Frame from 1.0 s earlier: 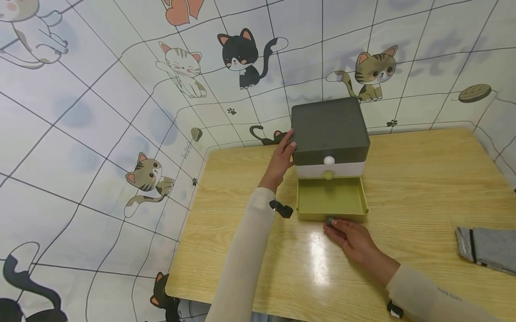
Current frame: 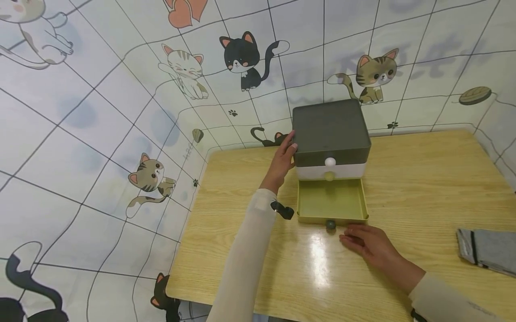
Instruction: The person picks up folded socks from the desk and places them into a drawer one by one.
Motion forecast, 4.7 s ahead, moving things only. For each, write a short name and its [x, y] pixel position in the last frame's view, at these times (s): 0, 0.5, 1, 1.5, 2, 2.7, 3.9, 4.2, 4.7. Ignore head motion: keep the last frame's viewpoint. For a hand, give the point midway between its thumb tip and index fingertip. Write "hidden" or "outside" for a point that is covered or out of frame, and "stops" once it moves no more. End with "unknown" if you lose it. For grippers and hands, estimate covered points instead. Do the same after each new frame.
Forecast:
folded gray socks with black stripes: [489, 250] [489, 250] [491, 241] [491, 247] [453, 217] [390, 186] [325, 195] stops
right hand: [352, 228] [422, 216] [493, 246] [486, 255] [459, 231] [396, 199] [336, 200] [338, 202] [333, 202]

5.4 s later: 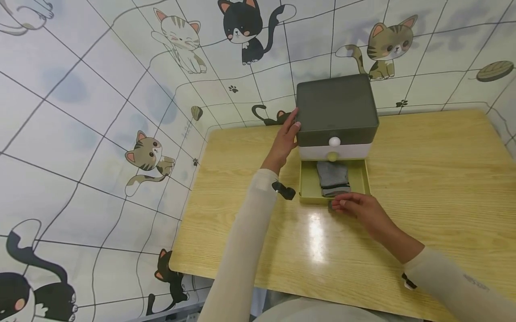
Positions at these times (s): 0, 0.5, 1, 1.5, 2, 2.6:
yellow-green drawer with dark knob: [334, 182] [334, 182] [335, 184] [334, 180] [334, 171] [334, 165]
right hand: [342, 201] [344, 210] [341, 208] [339, 202] [336, 184] [338, 170]

